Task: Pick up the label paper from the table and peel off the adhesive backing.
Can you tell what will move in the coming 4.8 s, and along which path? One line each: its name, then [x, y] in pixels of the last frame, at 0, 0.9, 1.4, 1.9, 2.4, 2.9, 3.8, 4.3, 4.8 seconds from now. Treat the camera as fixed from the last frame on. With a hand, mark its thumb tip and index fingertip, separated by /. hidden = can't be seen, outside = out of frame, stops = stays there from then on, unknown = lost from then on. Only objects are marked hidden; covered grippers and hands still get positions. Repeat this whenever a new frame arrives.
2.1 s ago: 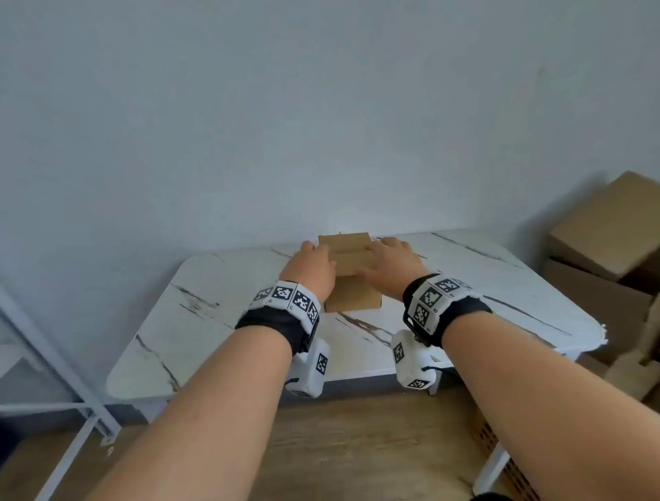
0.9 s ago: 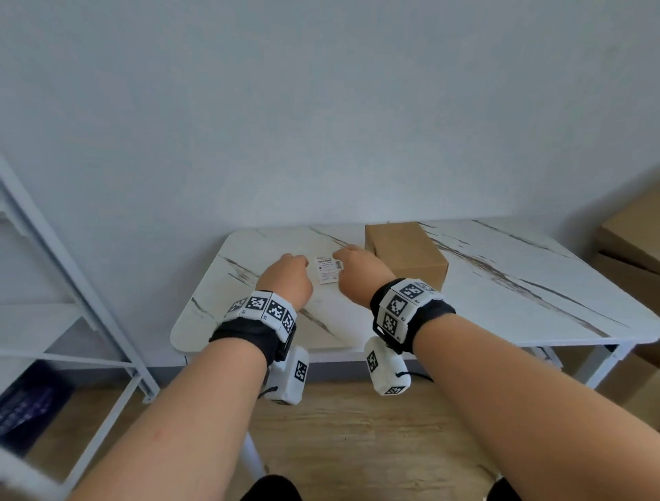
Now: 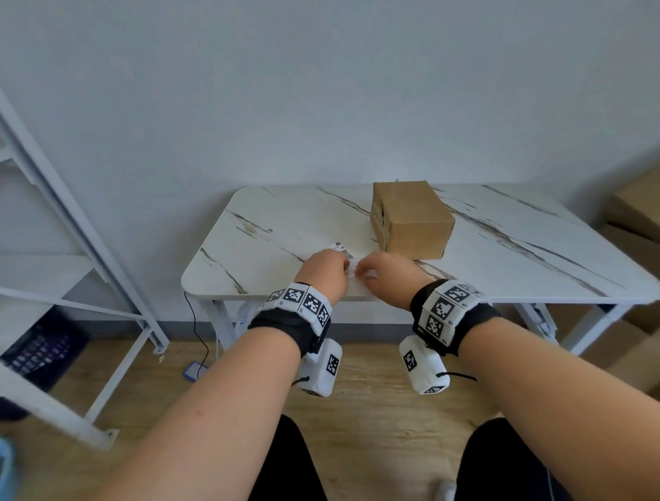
printed white shipping label: [343, 254] [353, 261] [353, 260] [366, 253] [368, 252] [366, 253] [364, 255] [350, 241] [368, 226]
blank white backing paper: hidden hidden hidden hidden hidden hidden [365, 266] [363, 265] [380, 247]
left hand: [337, 268]/[344, 267] [363, 270]/[356, 267] [360, 266]/[359, 274] [365, 266]/[367, 264] [372, 263]/[373, 261] [371, 261]/[370, 259] [354, 258]/[357, 256] [348, 262]/[351, 254] [347, 240]/[351, 236]
right hand: [371, 272]/[357, 273] [381, 273]/[376, 270] [377, 268]/[373, 269] [380, 265]/[375, 262] [376, 263]/[376, 263] [374, 265]/[374, 264] [373, 262]/[374, 268] [374, 265]/[374, 268] [400, 252]/[398, 257]

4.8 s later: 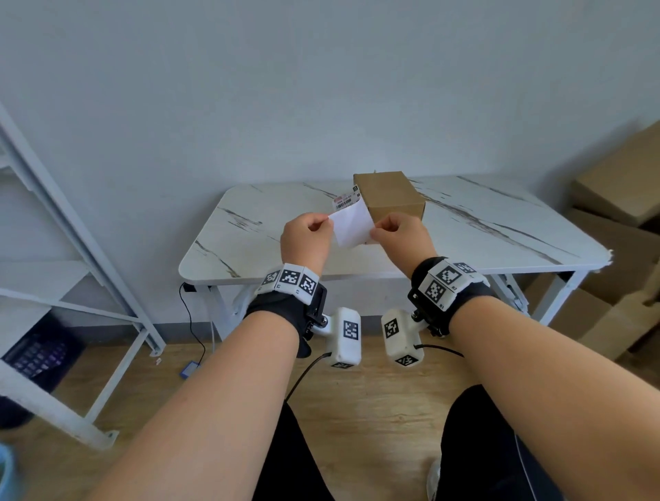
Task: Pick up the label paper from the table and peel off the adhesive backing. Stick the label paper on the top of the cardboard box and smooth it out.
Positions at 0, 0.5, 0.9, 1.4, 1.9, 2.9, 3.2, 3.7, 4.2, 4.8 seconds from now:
printed white shipping label: [346, 210] [364, 192] [400, 182] [431, 166] [413, 164] [418, 169] [421, 173] [416, 173] [416, 163] [401, 161]
blank white backing paper: [358, 227] [394, 201] [437, 193] [470, 188] [466, 192] [459, 204] [456, 218] [450, 214] hidden hidden
left hand: [328, 222]/[332, 218] [339, 192]/[345, 191] [371, 173]/[375, 171] [400, 155]/[402, 154] [380, 155]/[382, 152] [386, 157]/[388, 155] [391, 159]/[394, 158] [390, 157]/[394, 155] [405, 165]/[407, 161] [386, 165]/[381, 171]
right hand: [376, 230]/[374, 235] [415, 210]/[414, 212] [465, 201]/[459, 203] [500, 199]/[495, 199] [497, 205]/[491, 203] [480, 211]/[476, 207] [482, 216]/[475, 219] [443, 171]/[443, 190] [423, 168]/[421, 180] [416, 165]/[413, 172]

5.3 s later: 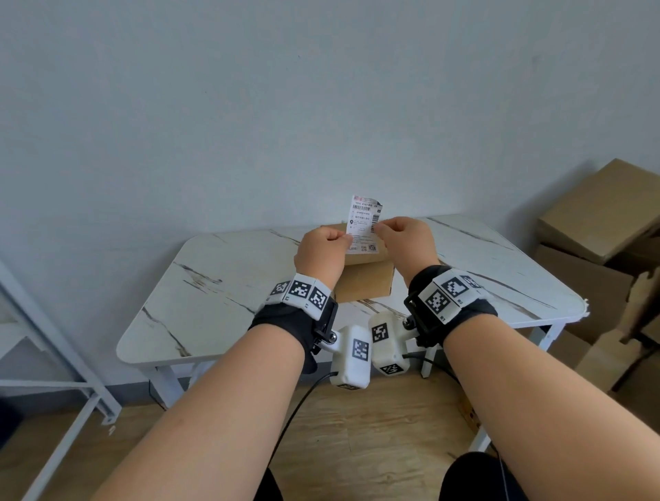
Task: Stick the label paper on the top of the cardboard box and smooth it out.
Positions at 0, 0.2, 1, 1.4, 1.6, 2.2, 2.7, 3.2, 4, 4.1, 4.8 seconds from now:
printed white shipping label: [363, 224] [359, 219] [360, 228] [359, 231] [359, 234] [357, 240] [359, 239] [360, 240] [357, 245] stops
left hand: [350, 233]/[355, 241] [348, 230]/[353, 233] [349, 235]/[350, 239] [352, 239]/[349, 244] [353, 243]/[346, 247] [349, 248]/[342, 251] [353, 249]/[347, 255] [346, 247]/[330, 238] [338, 254]/[355, 242] [336, 250]/[352, 239] [342, 250]/[353, 233]
right hand: [378, 222]/[372, 227] [374, 227]/[378, 224] [370, 242]/[381, 236] [371, 247]/[381, 239] [369, 247]/[378, 238] [370, 251]/[376, 241] [372, 253]/[374, 241] [372, 253]/[372, 247] [373, 248]/[359, 243] [374, 244]/[360, 239] [371, 243]/[360, 228]

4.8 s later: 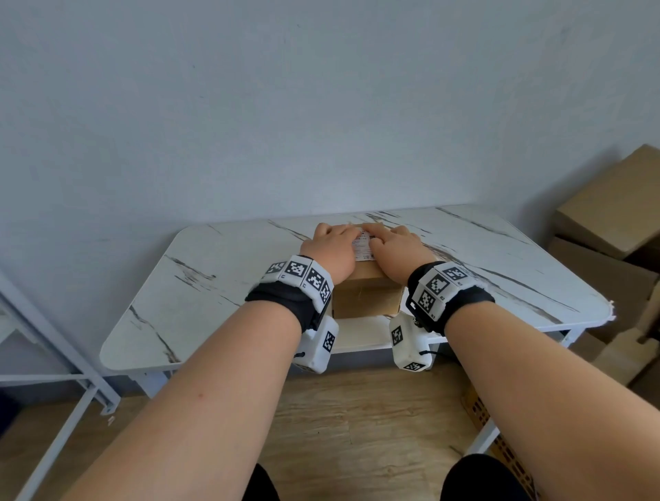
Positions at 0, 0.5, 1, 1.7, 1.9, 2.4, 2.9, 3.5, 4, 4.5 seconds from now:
left hand: [345, 245]/[358, 227] [346, 245]/[353, 226] [351, 242]/[344, 238] [347, 245]/[344, 240] [349, 245]/[346, 235] [350, 246]/[350, 229] [352, 239]/[352, 228] [352, 236]/[345, 227] [345, 253]/[337, 250] [347, 242]/[331, 230]
right hand: [378, 239]/[365, 221] [379, 239]/[371, 222] [381, 246]/[373, 250] [379, 250]/[370, 246] [389, 252]/[371, 243] [376, 238]/[363, 229] [375, 237]/[365, 220] [378, 246]/[373, 257] [382, 252]/[370, 244] [376, 235]/[367, 225]

